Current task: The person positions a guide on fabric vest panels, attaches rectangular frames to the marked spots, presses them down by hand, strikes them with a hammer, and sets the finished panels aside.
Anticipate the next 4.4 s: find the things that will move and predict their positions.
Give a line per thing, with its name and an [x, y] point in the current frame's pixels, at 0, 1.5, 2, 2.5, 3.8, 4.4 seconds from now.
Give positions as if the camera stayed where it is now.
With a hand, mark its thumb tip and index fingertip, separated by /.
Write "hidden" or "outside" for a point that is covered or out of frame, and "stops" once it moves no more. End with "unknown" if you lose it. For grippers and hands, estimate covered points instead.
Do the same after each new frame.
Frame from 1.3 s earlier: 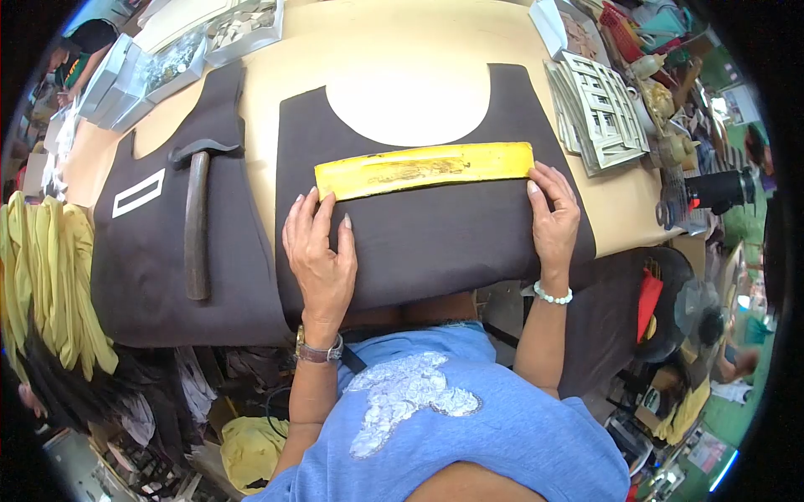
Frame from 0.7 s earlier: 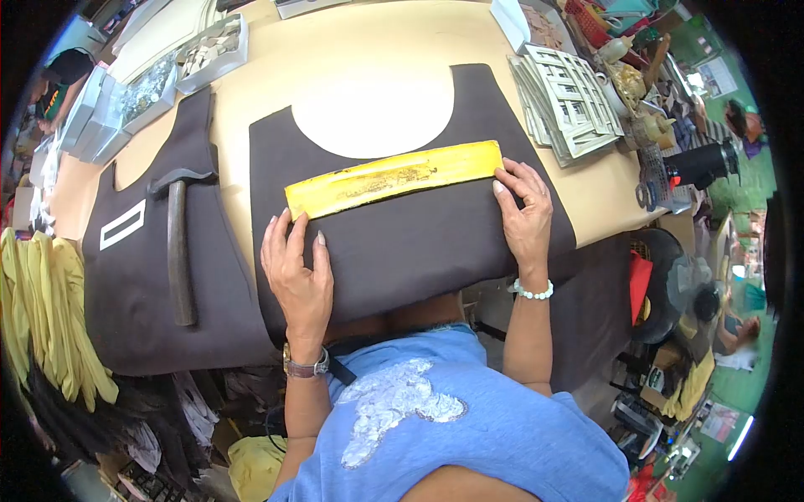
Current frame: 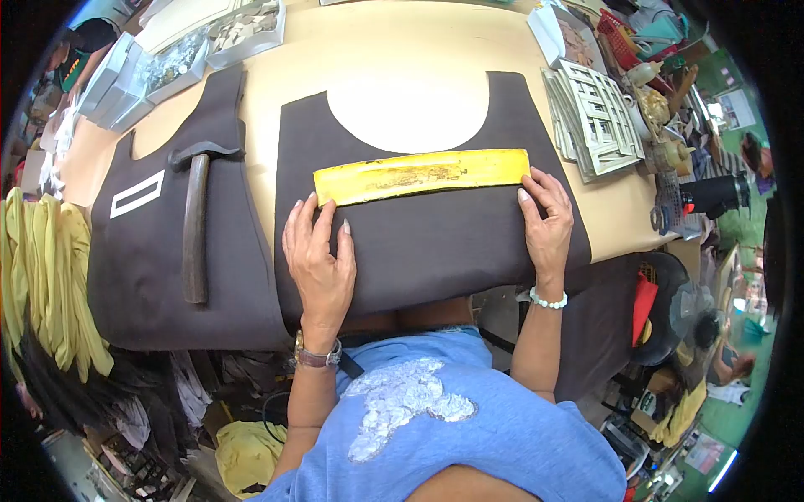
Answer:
left hand: [342, 229]/[329, 200] [341, 229]/[333, 203] [341, 229]/[331, 203] [362, 214]/[365, 182] [346, 184]/[350, 179] [362, 220]/[351, 181]
right hand: [521, 194]/[525, 178] [523, 194]/[525, 180] [521, 193]/[524, 180] [526, 178]/[529, 177] [521, 206]/[529, 173] [498, 201]/[509, 174]

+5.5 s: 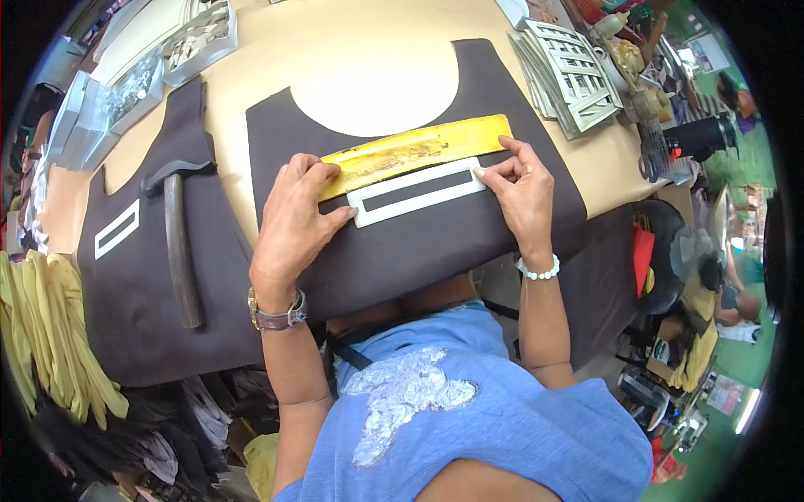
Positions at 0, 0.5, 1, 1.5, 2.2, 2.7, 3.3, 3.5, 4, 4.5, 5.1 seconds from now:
yellow guide strip: [408, 151] [404, 154] [407, 148] [407, 148] [407, 148] [409, 155] [265, 57] stops
white rectangular frame: [416, 191] [418, 185] [418, 181] [414, 179] [409, 180] [406, 177] [406, 177] [429, 200] [96, 452] [108, 300] [127, 246]
dark fabric vest panel: [421, 228] [421, 228] [421, 228] [421, 228] [421, 228] [421, 228] [410, 204] [430, 225] [177, 490] outside [197, 308]
left hand: [345, 209]/[332, 173] [353, 234]/[366, 205] [348, 242]/[363, 205] [341, 246]/[362, 209] [351, 245]/[360, 212] [333, 243]/[318, 212] [316, 243]/[290, 217] [335, 268]/[326, 237] unknown
right hand: [482, 169]/[499, 142] [495, 170]/[492, 155] [375, 234]/[390, 180] [498, 176]/[505, 144] [479, 212]/[477, 191] [445, 164]/[442, 137] [495, 121]/[521, 107] [546, 175]/[559, 174] unknown

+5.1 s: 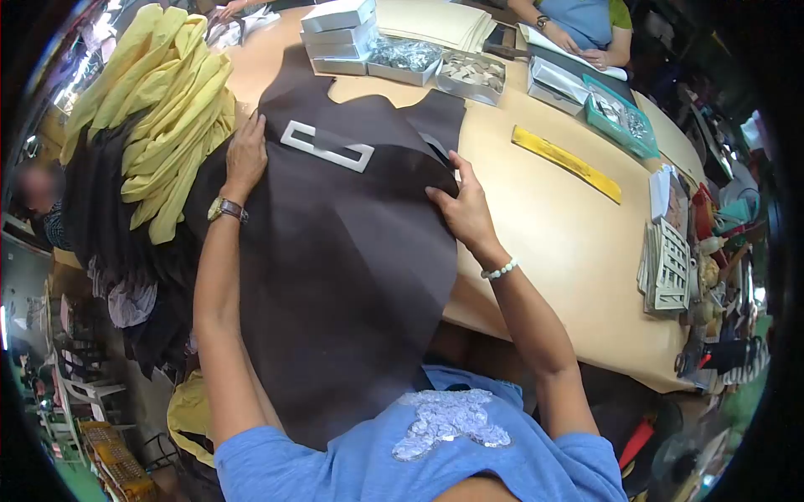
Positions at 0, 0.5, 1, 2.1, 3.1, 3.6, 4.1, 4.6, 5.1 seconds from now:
white rectangular frame: [327, 147] [326, 126] [324, 141] [327, 127] stops
dark fabric vest panel: [345, 238] [341, 206] [339, 194] [362, 189] [350, 192] [347, 193] [355, 195] stops
hammer: hidden hidden hidden hidden hidden [449, 150] [356, 190] [393, 180] [405, 172]
left hand: [258, 135]/[260, 115] [257, 110]/[253, 87] [244, 166]/[237, 159] [350, 123]/[322, 98] [372, 133]/[346, 111] [378, 138]/[348, 113] [377, 147]/[354, 118] [372, 133]/[350, 113] [349, 129]/[346, 113]
right hand: [430, 190]/[451, 153] [431, 162]/[457, 138] [437, 165]/[462, 141] [433, 160]/[464, 142] [420, 186]/[420, 171] [431, 161]/[423, 147] [357, 170]/[354, 162] [392, 170]/[381, 150] [586, 347]/[600, 316]

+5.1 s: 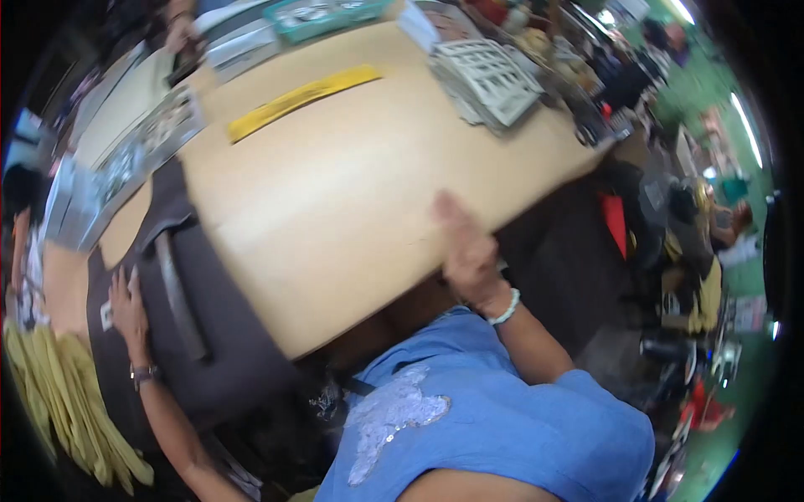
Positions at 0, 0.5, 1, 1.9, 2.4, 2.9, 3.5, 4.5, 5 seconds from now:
dark fabric vest panel: [565, 276] [565, 276] [565, 276] [582, 262] [606, 200] [434, 189] [389, 221] [362, 234] [356, 224]
left hand: [134, 279]/[124, 268] [167, 272]/[136, 249] [453, 283]/[414, 224] [451, 253]/[445, 217] [519, 273]/[496, 203] [361, 229]/[343, 204] [306, 296]/[235, 283] [248, 315]/[225, 271] [299, 296]/[254, 258]
right hand: [459, 241]/[440, 206] [559, 215]/[557, 194] [539, 241]/[458, 240] [551, 219]/[554, 212] [660, 181]/[644, 160] [407, 147]/[412, 107] [471, 166]/[489, 139] [431, 165]/[450, 126] [417, 172]/[429, 130]

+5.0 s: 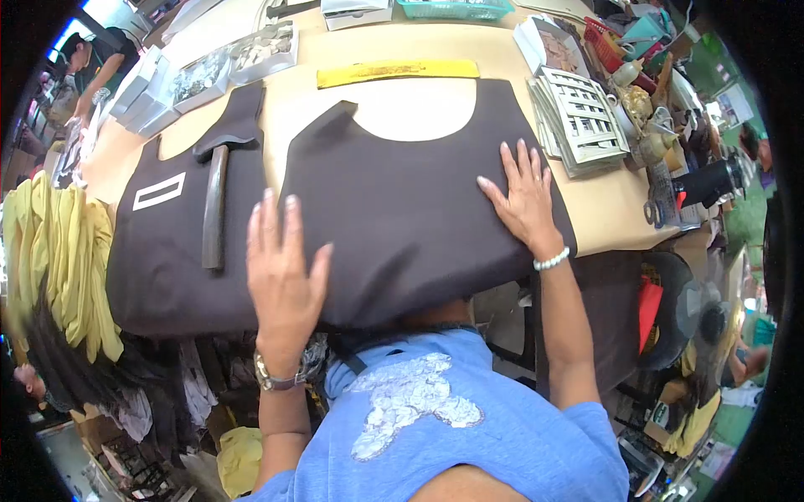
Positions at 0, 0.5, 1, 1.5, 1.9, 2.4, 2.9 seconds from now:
yellow guide strip: [397, 69] [391, 70] [386, 49] [364, 1] [372, 39] [422, 172] [419, 175]
left hand: [323, 248]/[295, 197] [426, 245]/[398, 196] [437, 263]/[408, 214] [431, 284]/[403, 236] [444, 259]/[414, 210] [384, 252]/[345, 206] [362, 232]/[329, 200]
right hand: [480, 181]/[507, 145] [433, 94]/[441, 71] [377, 42]/[386, 32] outside [424, 25]/[434, 16] [500, 196]/[528, 169] [509, 182]/[529, 161]

